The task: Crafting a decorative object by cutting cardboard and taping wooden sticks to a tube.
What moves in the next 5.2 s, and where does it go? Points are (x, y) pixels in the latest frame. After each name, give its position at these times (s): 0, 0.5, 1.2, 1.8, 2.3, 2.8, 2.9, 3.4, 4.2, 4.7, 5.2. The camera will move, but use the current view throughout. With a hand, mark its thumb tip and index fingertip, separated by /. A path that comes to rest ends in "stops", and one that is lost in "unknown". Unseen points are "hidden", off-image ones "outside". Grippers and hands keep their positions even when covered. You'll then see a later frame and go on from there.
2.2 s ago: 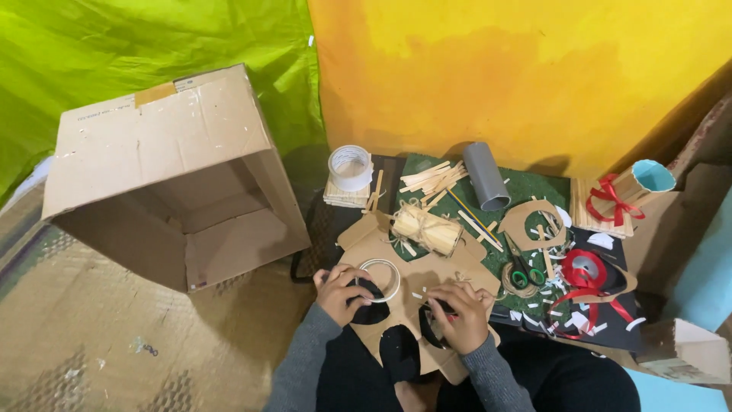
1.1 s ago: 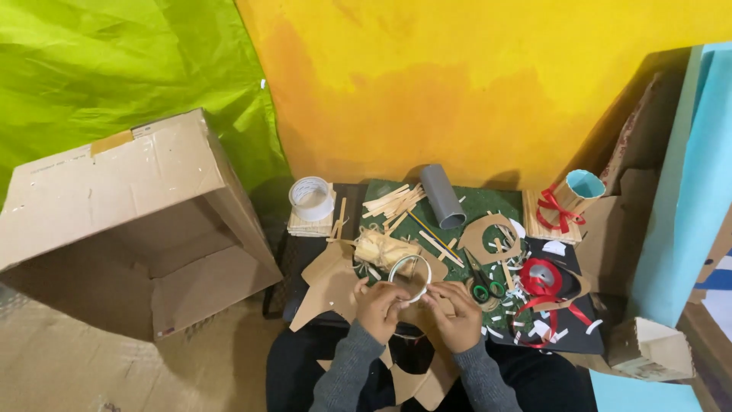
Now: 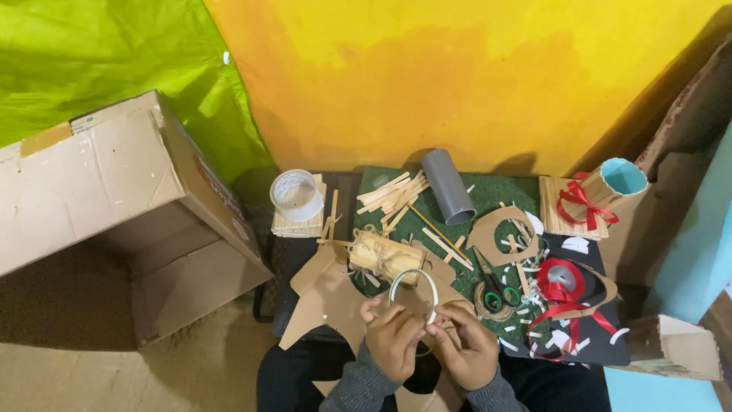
thin white tape roll: (413, 295) (414, 298) (406, 297) (402, 295) (401, 292) (395, 287) (394, 287) (395, 289) (386, 322) (371, 315) (372, 312)
green-handled scissors: (494, 287) (494, 287) (496, 293) (499, 297) (443, 326) (435, 328) (434, 326) (440, 326) (482, 294) (445, 314) (426, 324)
left hand: (421, 329)/(424, 330) (421, 329)/(423, 331) (409, 321)/(416, 326) (407, 318)/(410, 321) (403, 320)/(405, 323) (399, 315)/(403, 316) (399, 314)/(404, 316) (399, 314)/(403, 318) (378, 342)/(378, 343) (370, 321)/(376, 308) (383, 313)/(386, 312)
right hand: (430, 330)/(437, 309) (429, 331)/(438, 308) (487, 300)/(497, 282) (509, 316)/(513, 293) (438, 357)/(451, 310) (442, 358)/(437, 312) (449, 353)/(440, 311) (452, 344)/(440, 313) (490, 318)/(490, 287) (460, 329)/(452, 303) (447, 336)/(429, 312)

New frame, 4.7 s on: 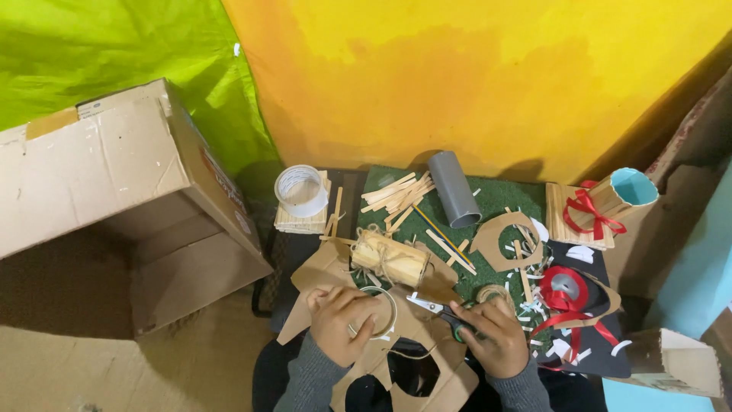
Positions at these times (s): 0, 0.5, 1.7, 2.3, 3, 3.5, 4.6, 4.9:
green-handled scissors: (447, 314) (427, 323) (496, 287) (496, 287) (508, 299) stops
stick-covered tube with twine bows: (390, 257) (390, 257) (390, 257) (390, 257) (390, 257) (390, 257) (388, 353) (380, 381)
left hand: (372, 319)/(379, 306) (385, 310)/(388, 310) (411, 325)/(415, 319) (399, 323)/(403, 309) (415, 327)/(397, 276) (411, 327)/(413, 289) (397, 374)/(388, 324) (384, 410)/(387, 347)
right hand: (461, 329)/(454, 303) (447, 336)/(431, 312) (495, 305)/(508, 301) (493, 307)/(510, 303) (440, 328)/(437, 318) (426, 333)/(424, 333) (399, 388)/(497, 380) outside

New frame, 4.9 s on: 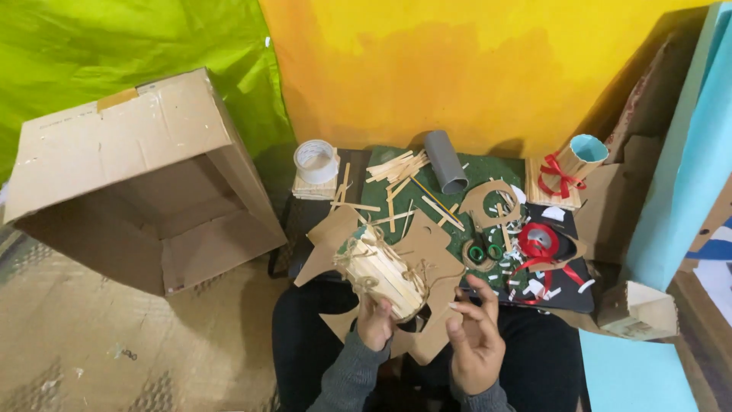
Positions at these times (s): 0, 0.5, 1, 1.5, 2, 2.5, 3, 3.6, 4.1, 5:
stick-covered tube with twine bows: (381, 275) (388, 292) (387, 308) (388, 318) (387, 318) (388, 316) (401, 342) (406, 348) (408, 348) (384, 329)
left hand: (383, 305)/(386, 269) (408, 331)/(396, 298) (413, 345)/(411, 311) (412, 346)/(401, 311) (408, 340)/(392, 311) (402, 331)/(394, 302) (410, 339)/(375, 312) (391, 339)/(383, 324) (414, 334)/(384, 321) (411, 336)/(363, 298)
right hand: (448, 319)/(449, 309) (430, 334)/(426, 331) (429, 343)/(426, 339) (427, 338)/(428, 335) (424, 334)/(426, 337) (427, 338)/(426, 333) (428, 344)/(427, 337) (429, 344)/(428, 335) (427, 342)/(423, 326) (423, 337)/(419, 337)

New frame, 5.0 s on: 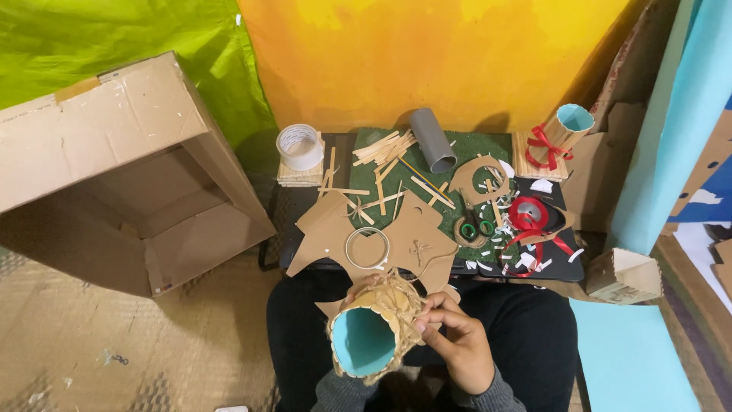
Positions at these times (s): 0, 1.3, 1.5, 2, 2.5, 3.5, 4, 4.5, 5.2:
stick-covered tube with twine bows: (376, 324) (369, 312) (372, 308) (380, 279) (374, 283) (387, 318) (374, 280) (399, 222) (414, 213)
left hand: (405, 329)/(353, 294) (376, 381)/(381, 349) (402, 341)/(390, 311) (395, 318)/(339, 270) (400, 307)/(365, 270) (436, 323)/(420, 273) (412, 282)/(361, 246) (420, 240)/(380, 205) (408, 257)/(382, 178)
right hand: (417, 329)/(414, 329) (416, 326)/(432, 323) (416, 332)/(431, 307) (412, 329)/(422, 274) (409, 328)/(418, 278) (440, 303)/(413, 292) (432, 282)/(418, 263) (400, 246)/(433, 184) (417, 226)/(415, 214)

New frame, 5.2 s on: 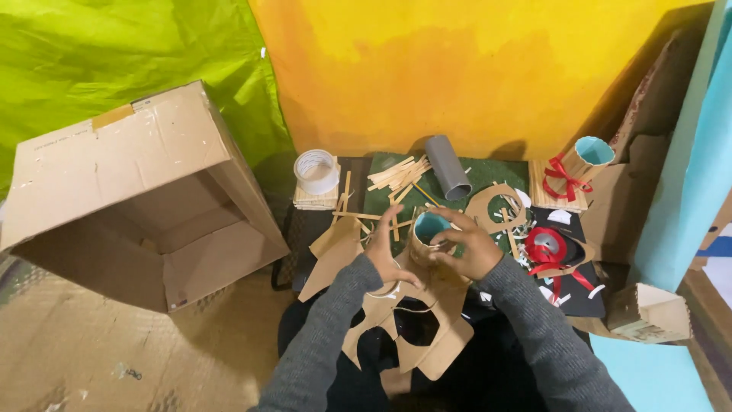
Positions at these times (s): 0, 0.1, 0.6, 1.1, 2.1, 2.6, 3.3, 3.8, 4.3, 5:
stick-covered tube with twine bows: (428, 239) (430, 236) (428, 244) (431, 241) (421, 242) (406, 224) (408, 278) (392, 285) (389, 293) (378, 320)
left hand: (421, 283)/(397, 202) (432, 281)/(412, 198) (441, 241)/(447, 225) (442, 264)/(442, 230) (445, 270)/(441, 226) (421, 254)/(418, 221) (348, 307)/(360, 228) (374, 300)/(377, 278) (376, 288)/(375, 286) (343, 316)/(367, 314)
right hand: (431, 252)/(429, 241) (432, 239)/(428, 223) (406, 217)/(400, 207) (405, 176)/(398, 144) (390, 212)/(393, 190) (494, 223)/(504, 199) (416, 326)/(454, 273) (412, 327)/(426, 269) (416, 313)/(422, 264) (420, 328)/(391, 287)

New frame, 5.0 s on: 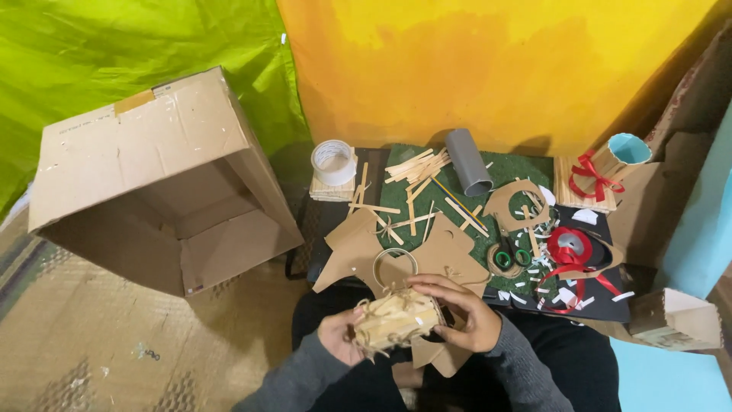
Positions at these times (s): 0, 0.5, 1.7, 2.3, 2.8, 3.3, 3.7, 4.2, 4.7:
stick-covered tube with twine bows: (396, 320) (421, 324) (423, 316) stops
left hand: (360, 314)/(384, 312) (394, 354)/(422, 327) (426, 355)/(423, 302) (429, 348)/(423, 304) (428, 351)/(423, 303) (427, 350)/(424, 306) (425, 348)/(421, 303) (428, 353)/(420, 307) (429, 356)/(421, 309)
right hand: (440, 331)/(411, 288) (445, 324)/(428, 268) (455, 308)/(456, 297) stops

